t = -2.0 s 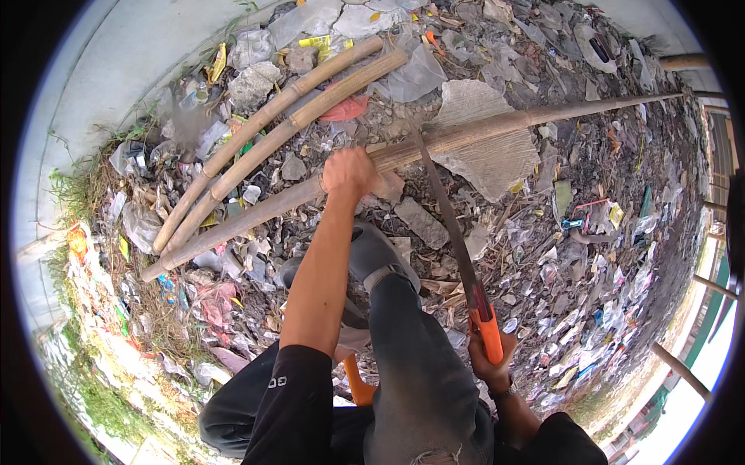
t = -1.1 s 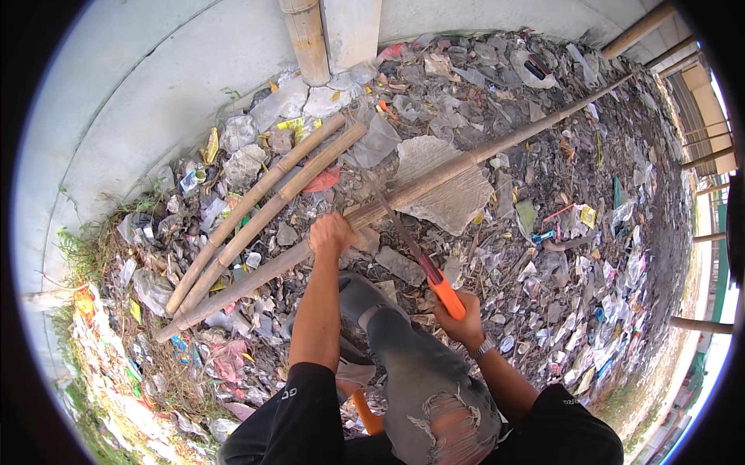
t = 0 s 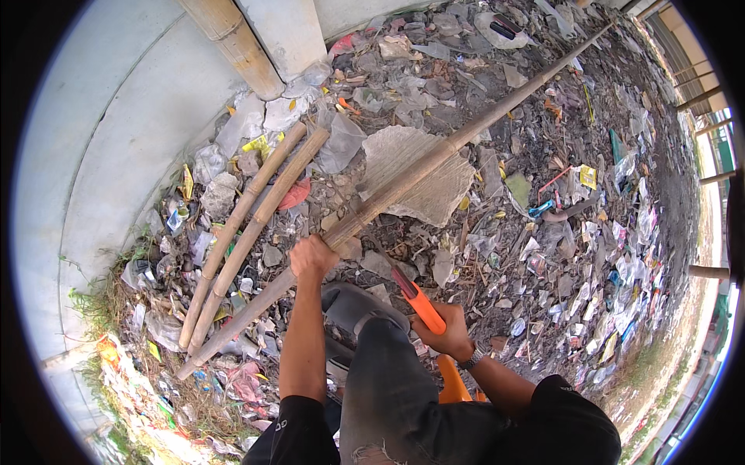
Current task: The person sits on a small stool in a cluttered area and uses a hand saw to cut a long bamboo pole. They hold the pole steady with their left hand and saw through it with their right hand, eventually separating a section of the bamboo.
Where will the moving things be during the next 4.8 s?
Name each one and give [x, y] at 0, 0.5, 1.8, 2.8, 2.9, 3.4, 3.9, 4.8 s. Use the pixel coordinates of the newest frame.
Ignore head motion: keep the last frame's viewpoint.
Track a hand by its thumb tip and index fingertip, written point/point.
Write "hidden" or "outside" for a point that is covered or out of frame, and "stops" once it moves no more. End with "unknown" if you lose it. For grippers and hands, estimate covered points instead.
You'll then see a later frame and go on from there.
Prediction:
hand saw with orange handle: [400, 279] [410, 270] [401, 261] [411, 279] [417, 285] [386, 233] [421, 280] [459, 319]
long bamboo pole: [378, 203] [367, 200] [369, 212] [355, 216] [354, 216] [359, 214] [353, 219] [353, 218]
right hand: [419, 322]/[424, 320] [425, 307]/[429, 305] [421, 315]/[426, 310] [436, 333]/[442, 334] [442, 339]/[447, 338] [420, 276]/[419, 273] [448, 330]/[451, 330] [483, 374]/[486, 373]

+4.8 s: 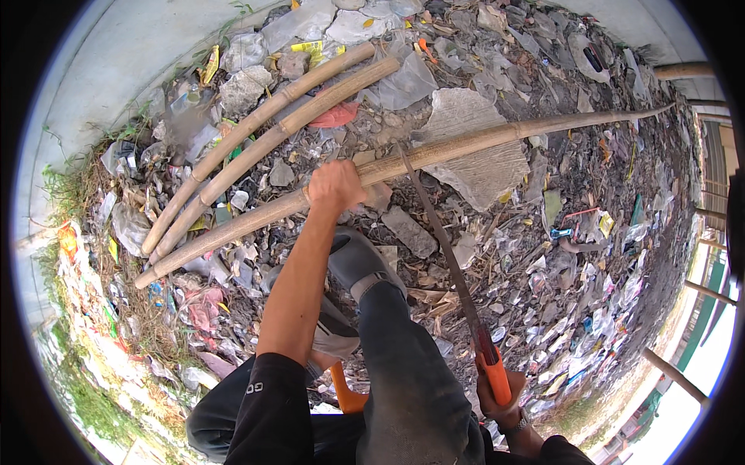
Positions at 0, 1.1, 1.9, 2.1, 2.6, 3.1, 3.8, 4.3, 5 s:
hand saw with orange handle: [471, 314] [450, 256] [440, 234] [442, 219] [438, 231] [468, 307] [432, 255] [439, 252] [441, 239]
long bamboo pole: [393, 166] [396, 170] [400, 167] [394, 171] [396, 164] [397, 162] [398, 188] [394, 160] [400, 166]
left hand: [354, 186]/[347, 179] [360, 187]/[347, 182] [357, 186]/[349, 179] [354, 189]/[347, 180] [352, 187]/[346, 178] [352, 183]/[344, 175] [357, 207]/[351, 196] [349, 180]/[342, 174] [359, 185]/[349, 178]
right hand: [477, 377]/[480, 377] [459, 320]/[463, 319] [446, 297]/[448, 295] [465, 294]/[465, 284] [449, 303]/[454, 302] [473, 362]/[475, 363] [432, 318]/[439, 315] [446, 321]/[453, 324] [450, 300]/[454, 298]

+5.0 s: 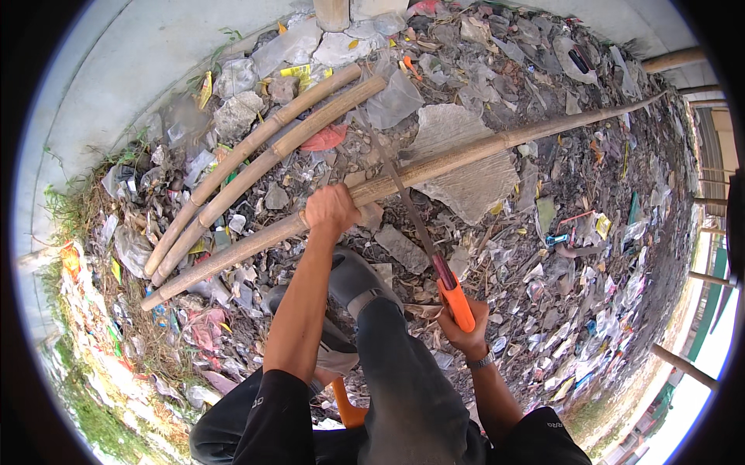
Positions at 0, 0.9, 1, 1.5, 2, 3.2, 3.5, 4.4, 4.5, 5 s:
hand saw with orange handle: [432, 252] [439, 224] [444, 220] [504, 175] [439, 250] [445, 271] [444, 269] [419, 211] [410, 196] [451, 294]
long bamboo pole: [390, 183] [387, 198] [389, 203] [394, 190] [393, 202] [393, 194] stops
left hand: [351, 203]/[341, 197] [355, 218]/[349, 202] [353, 219]/[349, 202] [354, 218]/[347, 204] [361, 225]/[353, 207] [369, 211]/[352, 199] [362, 212]/[352, 202] stops
right hand: [443, 311]/[447, 309] [464, 282]/[474, 261] [473, 273]/[481, 249] [528, 295]/[535, 270] [456, 313]/[463, 314] [459, 330]/[461, 324] [459, 330]/[463, 326] [444, 278]/[446, 274] [432, 254]/[434, 253] [460, 343]/[462, 341]

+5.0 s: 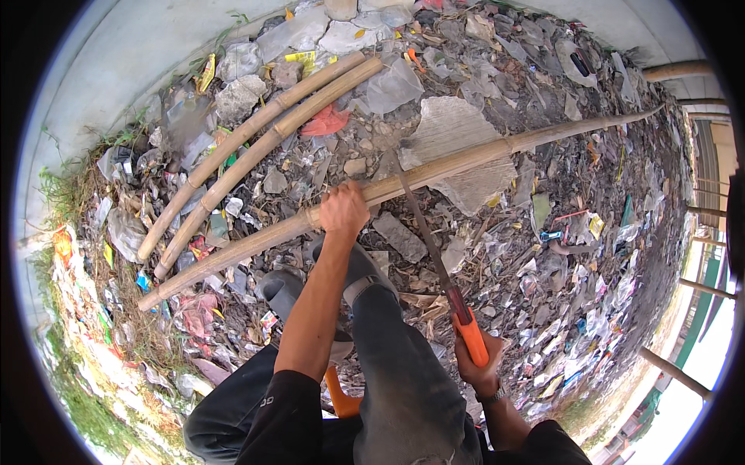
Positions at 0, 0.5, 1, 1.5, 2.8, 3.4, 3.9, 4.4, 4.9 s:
hand saw with orange handle: [447, 285] [456, 320] [430, 254] [418, 217] [449, 301] [455, 301] [455, 220] [437, 236] [456, 317]
right hand: [455, 334]/[458, 332] [458, 360]/[460, 359] [442, 311]/[445, 309] [432, 283]/[435, 282] [458, 358]/[459, 351] [459, 355]/[463, 354] [479, 299]/[478, 293] [454, 302]/[456, 297] [464, 372]/[468, 371]

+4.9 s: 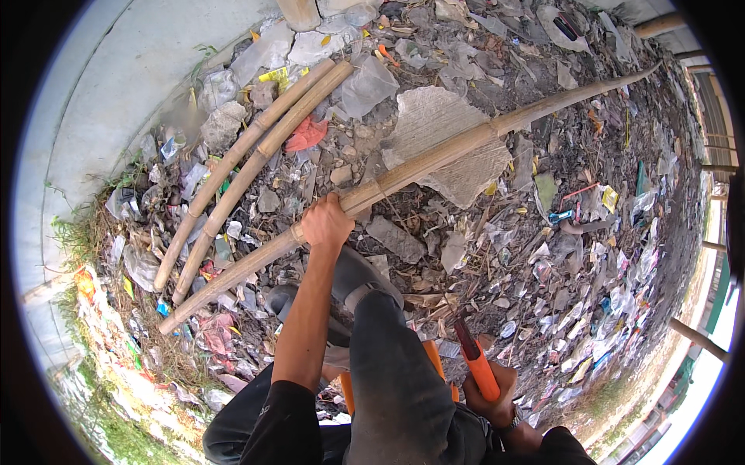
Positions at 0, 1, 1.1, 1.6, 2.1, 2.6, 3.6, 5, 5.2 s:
hand saw with orange handle: [458, 319] [415, 139] [418, 59] [449, 174] [419, 226] [418, 240] [422, 246] [397, 221] [446, 295]
right hand: [468, 376]/[473, 373] [427, 154]/[402, 126] [477, 30]/[413, 37] [462, 249]/[473, 243] [442, 296]/[446, 279] [437, 307]/[441, 299] [446, 311]/[449, 305] [429, 277]/[430, 273] [460, 350]/[461, 341]

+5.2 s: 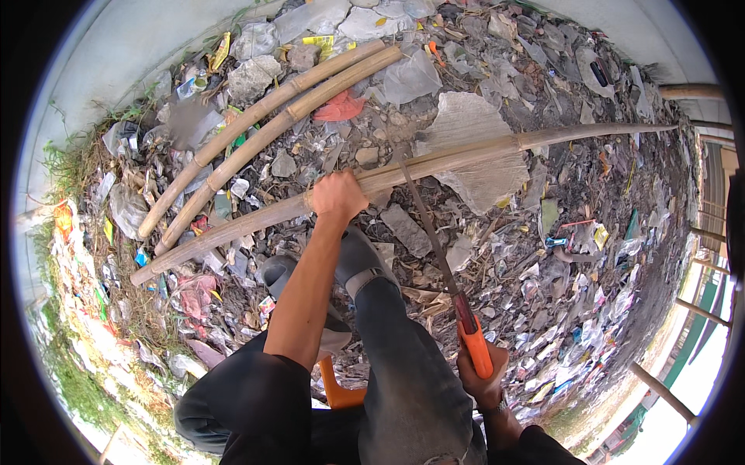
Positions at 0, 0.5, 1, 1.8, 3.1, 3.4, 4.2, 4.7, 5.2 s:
hand saw with orange handle: [454, 291] [440, 263] [423, 228] [445, 267] [473, 222] [450, 269] [426, 201] [505, 184] [442, 283]
right hand: [459, 345]/[461, 337] [445, 323]/[449, 323] [429, 292]/[435, 292] [451, 326]/[453, 322] [486, 301]/[487, 289] [460, 336]/[463, 329] [443, 263]/[449, 263] [498, 280]/[509, 285] [448, 341]/[453, 338]

